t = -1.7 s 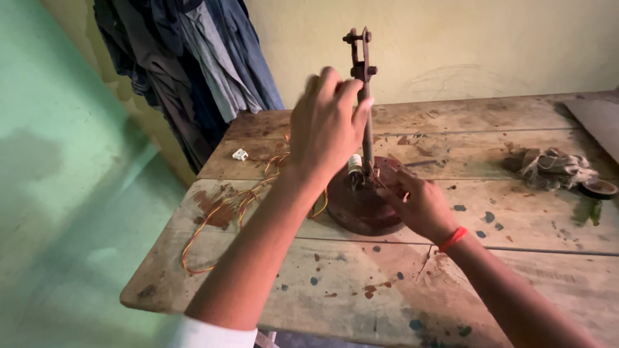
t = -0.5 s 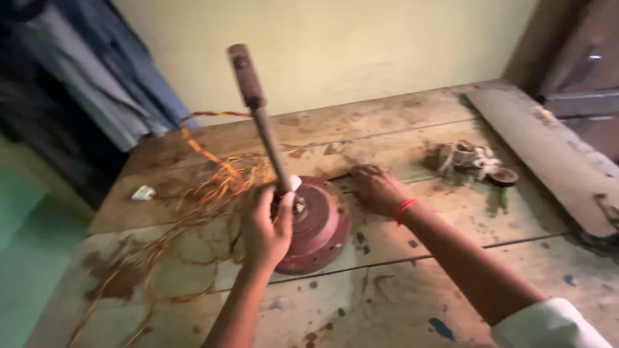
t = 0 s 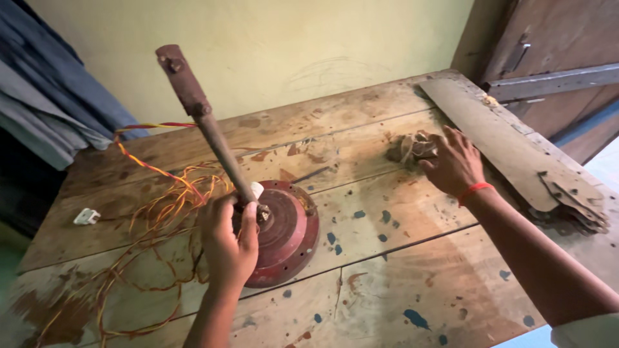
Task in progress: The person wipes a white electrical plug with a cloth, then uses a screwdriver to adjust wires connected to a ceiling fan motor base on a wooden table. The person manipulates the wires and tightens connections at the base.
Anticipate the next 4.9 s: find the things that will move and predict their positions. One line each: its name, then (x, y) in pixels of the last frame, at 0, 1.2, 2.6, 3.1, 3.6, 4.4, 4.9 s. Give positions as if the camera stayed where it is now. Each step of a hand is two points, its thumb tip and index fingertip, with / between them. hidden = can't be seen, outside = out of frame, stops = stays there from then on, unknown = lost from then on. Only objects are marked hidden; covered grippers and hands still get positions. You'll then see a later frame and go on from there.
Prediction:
yellow and green screwdriver: hidden (309, 220) (284, 219) (283, 220) (279, 222) (282, 222) (283, 217)
red and yellow twisted wire: (179, 201) (164, 210) (162, 203) (159, 207) (159, 211) (157, 213) (151, 221)
left hand: (253, 206)/(249, 195) (231, 213)/(234, 199) (250, 220)/(234, 210) (257, 224)/(240, 221) (260, 226)/(240, 224) (259, 227)/(238, 223) (254, 230)/(239, 226)
right hand: (423, 161)/(433, 134) (323, 216)/(316, 215) (304, 222)/(298, 215) (303, 220)/(301, 213) (298, 226)/(296, 215) (297, 222)/(300, 212) (304, 217)/(299, 205)

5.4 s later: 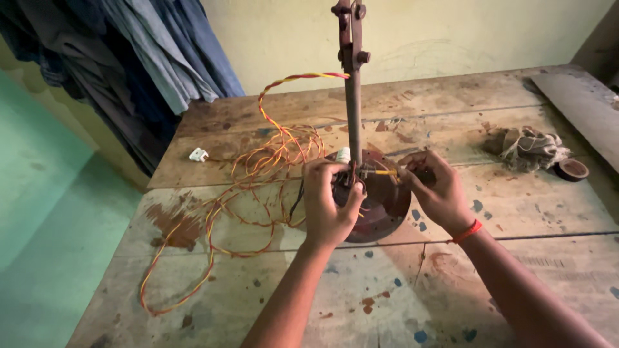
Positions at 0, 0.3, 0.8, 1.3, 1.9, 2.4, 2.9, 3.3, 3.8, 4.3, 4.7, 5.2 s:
yellow and green screwdriver: (395, 173) (398, 173) (394, 171) (397, 165) (398, 162) (399, 166) (401, 164) (398, 166) (397, 165) (397, 164) (417, 157) (387, 204)
red and yellow twisted wire: (271, 159) (274, 161) (274, 185) (268, 189) stops
left hand: (359, 185)/(345, 168) (353, 182)/(346, 159) (348, 179)/(347, 164) (349, 171)/(345, 160) (349, 168)/(344, 156) (347, 167)/(345, 155) (345, 167)/(346, 155) (345, 168)/(347, 156) (347, 168)/(347, 157) (348, 168)/(345, 155) (349, 168)/(347, 155) (353, 165)/(349, 158)
right hand: (402, 172)/(405, 165) (405, 173)/(408, 169) (401, 173)/(403, 167) (403, 174)/(403, 165) (405, 163)/(405, 163) (401, 176)/(404, 164) (407, 174)/(408, 162) (404, 173)/(403, 164) (404, 169)/(405, 165) (404, 175)/(405, 161) (423, 164)/(420, 153) (388, 207)/(388, 188)

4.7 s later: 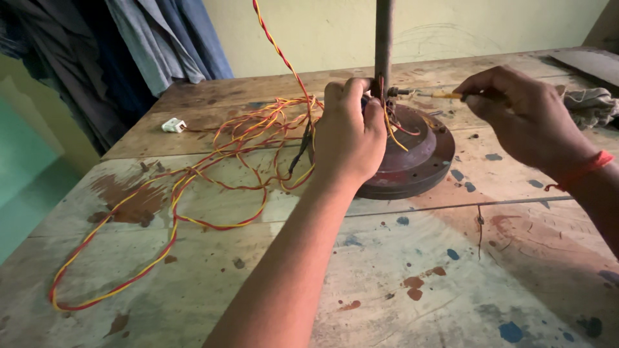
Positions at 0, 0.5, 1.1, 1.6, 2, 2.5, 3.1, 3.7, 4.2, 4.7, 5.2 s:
yellow and green screwdriver: (460, 96) (427, 150) (431, 151) (434, 153) (433, 153) (431, 154) (421, 161) stops
left hand: (374, 100)/(371, 85) (384, 88)/(373, 90) (371, 92)/(354, 104) (364, 90)/(358, 98) (367, 90)/(356, 105) (369, 91)/(355, 105) (371, 89)/(354, 103) (371, 91)/(354, 105) (369, 90)/(353, 103) (368, 93)/(351, 105) (369, 95)/(357, 90)
right hand: (472, 102)/(465, 91) (432, 149)/(425, 133) (423, 160)/(407, 116) (422, 166)/(404, 124) (422, 168)/(406, 125) (424, 169)/(408, 127) (404, 181)/(397, 126) (406, 188)/(399, 123) (404, 191)/(400, 124) (404, 188)/(403, 122) (404, 183)/(399, 114)

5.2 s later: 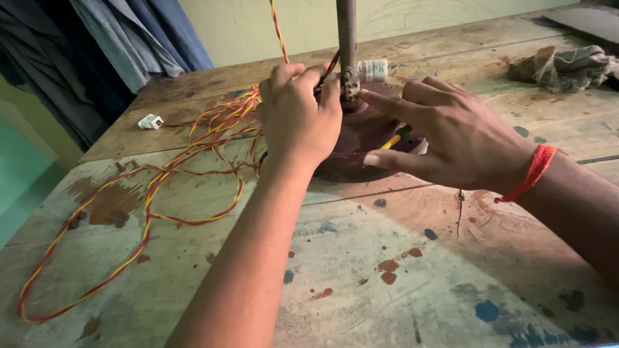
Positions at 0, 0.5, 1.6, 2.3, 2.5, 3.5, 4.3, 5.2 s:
yellow and green screwdriver: (396, 139) (399, 127) (414, 123) (414, 124) (415, 125) (413, 126) (406, 145) (409, 142)
red and yellow twisted wire: (229, 122) (228, 121) (227, 122) (226, 123) (227, 122) (225, 120) (203, 128) (213, 126)
left hand: (336, 75)/(325, 71) (350, 71)/(332, 70) (334, 82)/(328, 69) (340, 82)/(333, 68) (335, 87)/(331, 68) (353, 89)/(327, 77) (300, 62)/(311, 62) (337, 97)/(340, 92)
right hand: (375, 165)/(369, 93) (376, 150)/(380, 86) (376, 149)/(390, 75) (377, 151)/(391, 77) (377, 154)/(391, 78) (379, 151)/(391, 73) (378, 150)/(359, 94) (388, 141)/(374, 100)

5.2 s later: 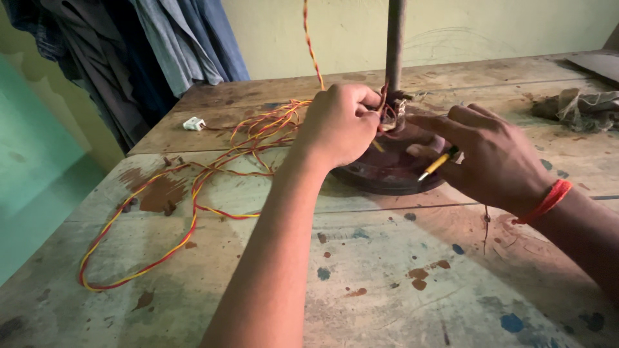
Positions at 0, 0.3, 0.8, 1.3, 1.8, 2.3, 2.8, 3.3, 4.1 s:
yellow and green screwdriver: (441, 160) (453, 163) (474, 132) (485, 126) (488, 128) (483, 129) (497, 129) (501, 124) (504, 125)
left hand: (378, 114)/(380, 110) (393, 126)/(397, 109) (390, 137)/(391, 125) (397, 154)/(391, 140) (388, 157)/(387, 149) (395, 140)/(388, 133) (379, 141)/(383, 141) (395, 116)/(395, 109) (379, 128)/(390, 126)
right hand: (421, 158)/(411, 120) (418, 147)/(412, 115) (442, 122)/(429, 108) (445, 122)/(433, 110) (448, 125)/(437, 112) (445, 124)/(435, 111) (443, 124)/(446, 114) (450, 113)/(446, 109) (453, 111)/(438, 113)

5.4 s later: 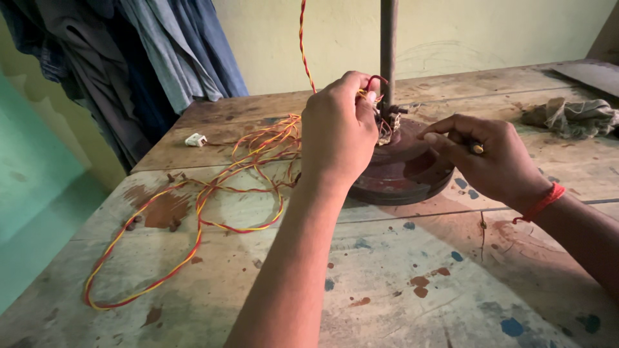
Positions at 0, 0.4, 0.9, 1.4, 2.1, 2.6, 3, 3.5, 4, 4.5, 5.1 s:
yellow and green screwdriver: (476, 148) (477, 149) (474, 149) (474, 150) (456, 164) stops
left hand: (373, 87)/(374, 85) (355, 93)/(348, 85) (344, 89)/(344, 90) (373, 88)/(366, 93) (377, 88)/(371, 93) (376, 90)/(371, 94) (378, 89)/(373, 93) (377, 88)/(372, 94) (401, 98)/(400, 98) (401, 103)/(404, 107) (402, 102)/(405, 107)
right hand: (433, 142)/(425, 140) (434, 143)/(425, 139) (432, 144)/(424, 141) (436, 140)/(414, 128) (426, 150)/(405, 132) stops

